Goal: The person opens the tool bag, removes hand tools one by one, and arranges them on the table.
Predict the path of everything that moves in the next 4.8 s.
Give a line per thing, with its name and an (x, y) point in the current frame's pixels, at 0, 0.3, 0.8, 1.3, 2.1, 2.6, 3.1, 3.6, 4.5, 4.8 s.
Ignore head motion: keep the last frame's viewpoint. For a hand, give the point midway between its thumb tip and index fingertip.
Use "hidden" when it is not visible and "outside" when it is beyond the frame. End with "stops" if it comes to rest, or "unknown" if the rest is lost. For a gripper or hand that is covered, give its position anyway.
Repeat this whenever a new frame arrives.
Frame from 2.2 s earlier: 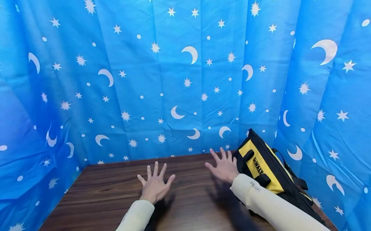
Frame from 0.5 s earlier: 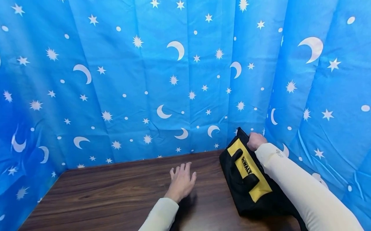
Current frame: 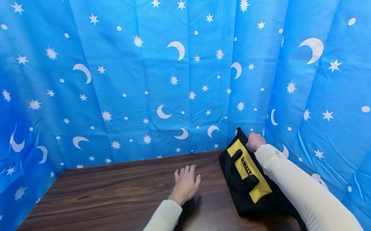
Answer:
black and yellow DeWalt tool bag: (255, 176) (255, 176) (247, 177) (244, 179) (238, 182) (237, 181) (234, 182) (235, 183) (240, 173) (241, 171)
left hand: (190, 169) (196, 171) (219, 181) (228, 189) (210, 192) (213, 195) (213, 198) (214, 197) (215, 188) (215, 186)
right hand: (239, 143) (238, 144) (228, 141) (223, 143) (220, 145) (213, 132) (212, 133) (215, 132) (218, 134) (220, 138)

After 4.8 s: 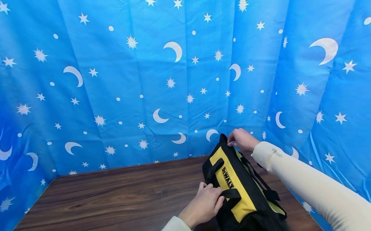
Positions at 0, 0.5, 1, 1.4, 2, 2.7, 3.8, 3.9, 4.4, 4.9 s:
black and yellow DeWalt tool bag: (241, 186) (242, 188) (243, 190) stops
left hand: (213, 197) (212, 198) (212, 199) (210, 197) (208, 196) (207, 194) (206, 193) (206, 193) (206, 193) (216, 188)
right hand: (219, 144) (227, 156) (237, 167) (240, 172) (246, 180) (253, 191) (270, 216) (271, 217) (275, 226) (262, 222)

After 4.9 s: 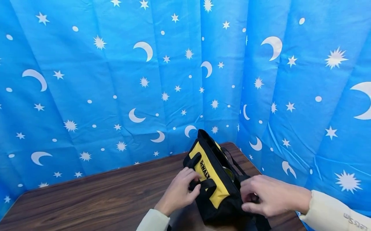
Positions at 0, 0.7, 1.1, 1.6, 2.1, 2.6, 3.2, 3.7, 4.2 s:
thin white tape roll with yellow core: hidden hidden (223, 177) (223, 177) (223, 177) (223, 177) (224, 176) (221, 164) (198, 147)
left hand: (194, 179) (208, 165) (190, 171) (178, 179) (202, 166) (205, 165) (204, 166) (202, 158) (179, 143)
right hand: (234, 202) (217, 171) (231, 169) (240, 169) (230, 167) (240, 160) (243, 167) (239, 164) (230, 151)

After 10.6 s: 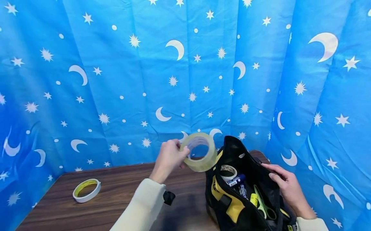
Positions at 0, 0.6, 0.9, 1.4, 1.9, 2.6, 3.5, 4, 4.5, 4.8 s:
wide clear packing tape roll: (199, 152) (143, 165) (125, 175) (117, 182) stops
left hand: (178, 149) (126, 164) (108, 174) (99, 181) (99, 179) (180, 148) (237, 187) (225, 195) stops

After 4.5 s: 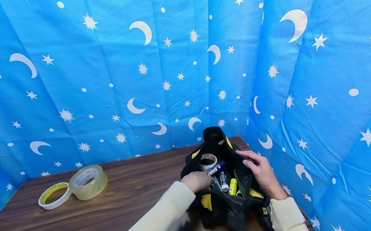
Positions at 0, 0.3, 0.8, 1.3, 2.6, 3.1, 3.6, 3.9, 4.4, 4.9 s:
small blue and metal stapler: (216, 184) (216, 184) (216, 184) hidden hidden hidden hidden (225, 179) (206, 158) (136, 168)
left hand: (202, 185) (204, 186) (203, 188) (209, 190) (212, 188) (216, 189) (213, 189) (215, 180) (195, 161) (128, 174)

